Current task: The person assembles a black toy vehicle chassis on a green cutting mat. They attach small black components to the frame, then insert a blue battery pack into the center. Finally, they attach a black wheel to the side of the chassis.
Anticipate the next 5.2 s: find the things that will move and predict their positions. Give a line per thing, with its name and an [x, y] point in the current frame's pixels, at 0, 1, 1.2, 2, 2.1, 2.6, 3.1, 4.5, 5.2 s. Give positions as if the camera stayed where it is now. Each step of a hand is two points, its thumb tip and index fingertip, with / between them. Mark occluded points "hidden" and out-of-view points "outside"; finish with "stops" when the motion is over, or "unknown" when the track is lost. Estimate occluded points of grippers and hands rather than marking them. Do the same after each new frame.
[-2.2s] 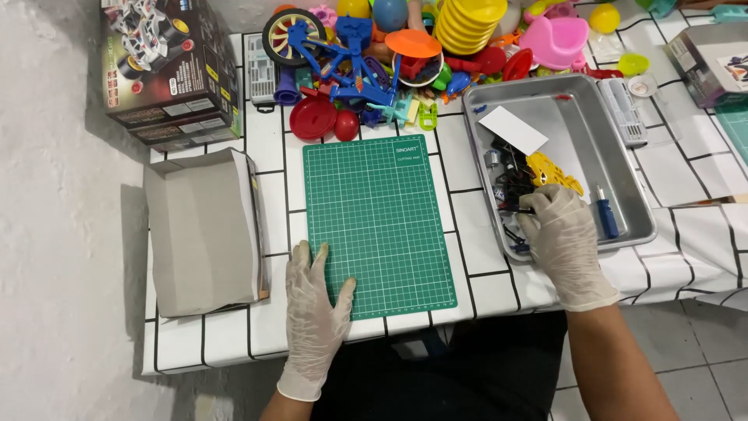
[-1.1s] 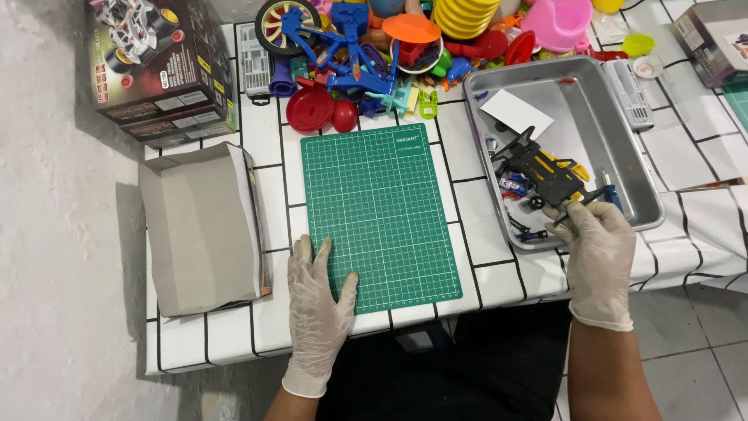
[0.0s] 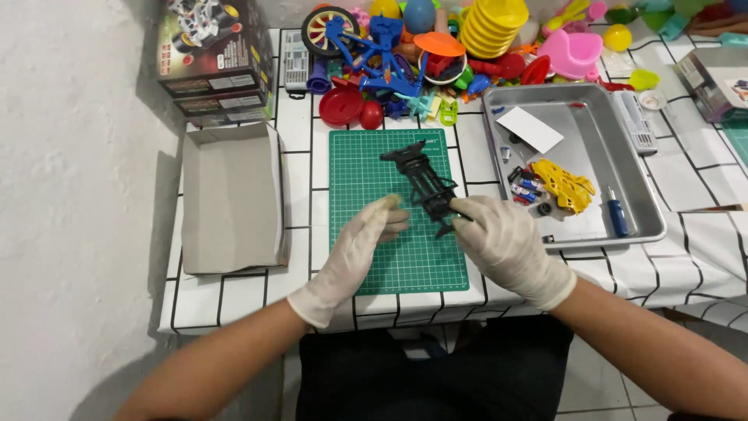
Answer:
black toy car chassis: [424, 185] [390, 158] [389, 159] [389, 165] [390, 164] [389, 160] [382, 167] [390, 174] [388, 173]
left hand: [382, 208]/[397, 197] [380, 153]/[379, 146] [379, 152]/[379, 148] [375, 157]/[376, 155] [376, 156]/[378, 155] [378, 151]/[381, 151] [371, 156]/[370, 155] [385, 164]/[383, 168] [383, 164]/[382, 168]
right hand: [457, 223]/[456, 219] [400, 153]/[402, 144] [400, 154]/[399, 152] [394, 161]/[399, 167] [395, 160]/[400, 166] [403, 152]/[399, 159] [396, 161]/[395, 170] [508, 141]/[499, 136] [530, 136]/[522, 140]

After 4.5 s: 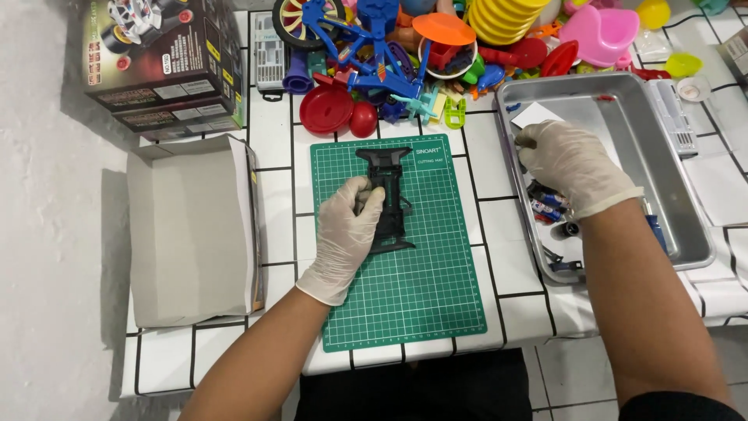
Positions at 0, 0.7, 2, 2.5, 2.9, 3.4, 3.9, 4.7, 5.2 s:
black toy car chassis: [386, 199] [383, 198] [380, 211] [380, 211] [380, 211] [380, 211] [380, 211] [367, 180] [365, 172]
small silver metal contact: hidden [550, 152] [387, 169] [386, 180] [383, 182] [375, 193] [392, 191] [383, 196] [373, 198]
left hand: [380, 190]/[377, 193] [378, 190]/[376, 194] [378, 184]/[378, 177] [381, 186]/[386, 181] [373, 181]/[372, 161] [373, 180]/[370, 158] [370, 176]/[367, 160] [352, 174]/[352, 178] [364, 171]/[356, 157]
right hand: [527, 154]/[514, 145] [556, 150]/[545, 154] [413, 166]/[405, 148] [391, 179]/[392, 173] [387, 186]/[387, 184] [379, 194]/[378, 187] [395, 194]/[396, 192] [386, 208]/[387, 203] [378, 203]/[379, 198]

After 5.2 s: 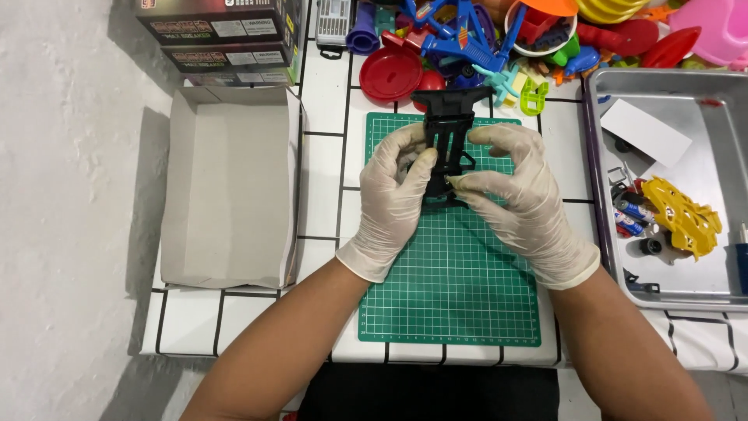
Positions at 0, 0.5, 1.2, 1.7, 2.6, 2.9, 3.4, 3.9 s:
black toy car chassis: [446, 149] [445, 151] [438, 154] [437, 153] [443, 151] [445, 151] [430, 147] [428, 146]
small silver metal contact: [449, 180] [447, 176] [439, 176] [437, 186] [438, 188] [436, 185] [433, 180] hidden
left hand: [441, 148]/[433, 130] [439, 152]/[428, 133] [428, 149]/[421, 137] [429, 149]/[423, 137] [434, 149]/[425, 139] [435, 150]/[427, 138] [416, 143]/[413, 131] [418, 142]/[409, 128]
right hand: [454, 186]/[456, 180] [457, 178]/[456, 177] [449, 179]/[443, 182] [443, 184]/[441, 156] [441, 188]/[444, 155] [444, 189]/[445, 157] [468, 172]/[461, 146] [436, 192]/[433, 174]

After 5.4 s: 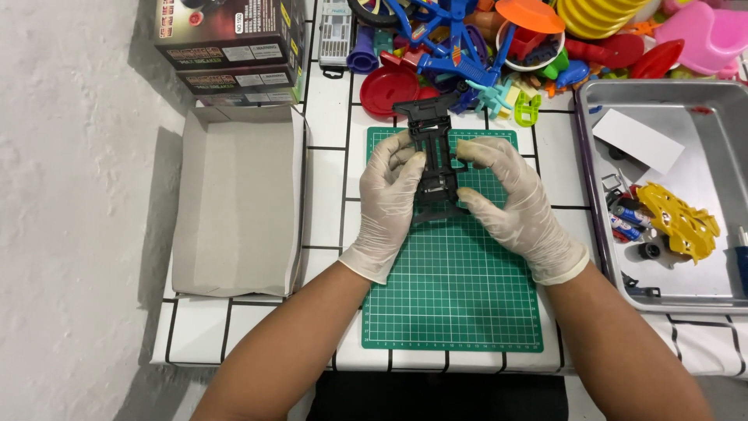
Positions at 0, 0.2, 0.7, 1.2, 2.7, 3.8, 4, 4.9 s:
black toy car chassis: [434, 158] [439, 163] [443, 167] [447, 173] [458, 178] stops
small silver metal contact: [436, 188] [440, 195] [444, 200] [448, 202] stops
small copper metal contact: hidden hidden hidden hidden [633, 214] [632, 169] [551, 134] [474, 147]
left hand: [425, 153]/[416, 138] [432, 157]/[422, 142] [431, 161]/[424, 146] [431, 161]/[428, 147] [448, 170]/[449, 150] [448, 174]/[448, 151] [449, 168]/[442, 152] [453, 173]/[448, 155]
right hand: [453, 191]/[457, 144] [467, 176]/[464, 154] [466, 175]/[474, 172] [476, 171]/[484, 174] [637, 220]/[627, 211] [642, 172]/[628, 155] [555, 134]/[548, 122] [469, 153]/[477, 141]

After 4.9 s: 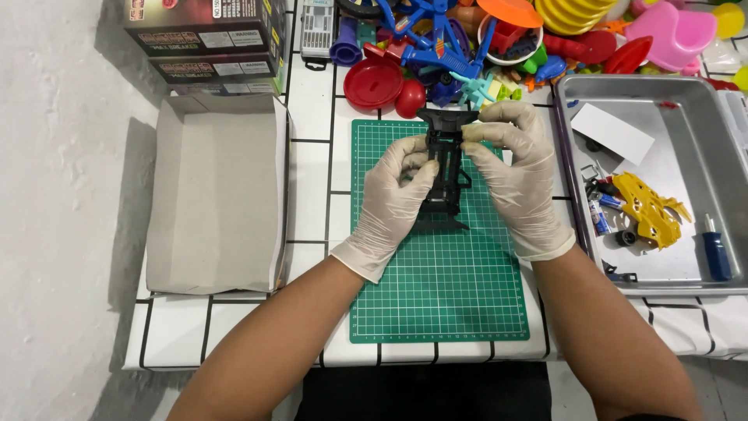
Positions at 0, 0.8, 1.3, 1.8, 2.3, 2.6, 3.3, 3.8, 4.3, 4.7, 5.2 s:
black toy car chassis: [444, 168] [444, 169] [444, 169] [445, 170] [441, 168] [445, 175] [441, 186] [433, 193] stops
yellow toy car body shell: [650, 209] [650, 209] [650, 209] [650, 209] [650, 209] [650, 209] [650, 209] [650, 209] [650, 209] [658, 207] [669, 205]
small silver metal contact: [437, 199] hidden hidden hidden [438, 201] [443, 205] [439, 210] [430, 214] stops
small copper metal contact: [460, 137] [452, 138] [451, 137] [451, 139] [442, 137] [446, 144] [439, 157] [432, 165] stops
left hand: [439, 164]/[434, 146] [440, 163]/[434, 146] [440, 165]/[435, 147] [438, 166]/[434, 147] [432, 162]/[426, 146] [435, 167]/[428, 149] [434, 178]/[425, 162] [421, 186]/[413, 174] [422, 182]/[412, 174] [432, 161]/[417, 124] [424, 160]/[418, 121]
right hand: [456, 143]/[464, 131] [453, 140]/[455, 136] [453, 140]/[455, 137] [454, 139]/[457, 135] [475, 137]/[476, 128] [460, 150]/[465, 137] [448, 165]/[447, 147] [442, 173]/[438, 160] [492, 143]/[486, 134] [643, 185]/[633, 170] [649, 219]/[654, 187]

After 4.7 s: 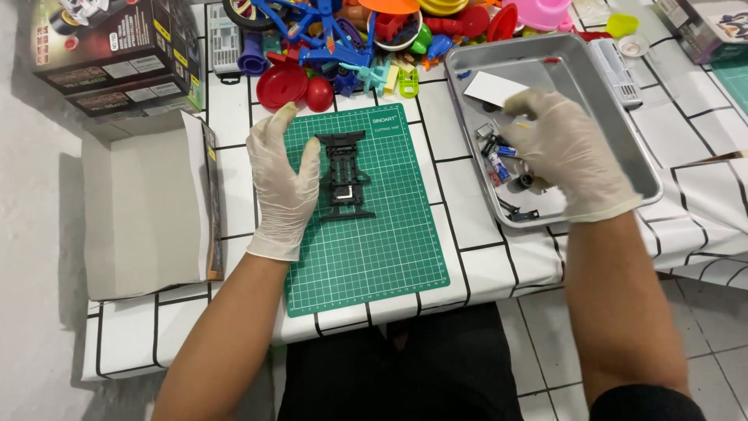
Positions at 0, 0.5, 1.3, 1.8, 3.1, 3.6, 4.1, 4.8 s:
yellow toy car body shell: [541, 149] [539, 142] [575, 104] [557, 102] stops
thin metal axle pin: hidden hidden [535, 148] [535, 148] [529, 146] [521, 120] [342, 127] [323, 133]
left hand: [312, 138]/[291, 108] [308, 139]/[290, 106] [305, 138]/[292, 106] [304, 138]/[293, 107] [299, 141]/[282, 106] [305, 139]/[293, 107] [310, 135]/[306, 123] [325, 139]/[324, 131]
right hand: [505, 128]/[501, 118] [536, 161]/[540, 132] [596, 96]/[589, 85] [547, 126]/[546, 126] [533, 147]/[534, 150] [524, 123]/[520, 119] [338, 132]/[339, 118] [324, 141]/[320, 131]

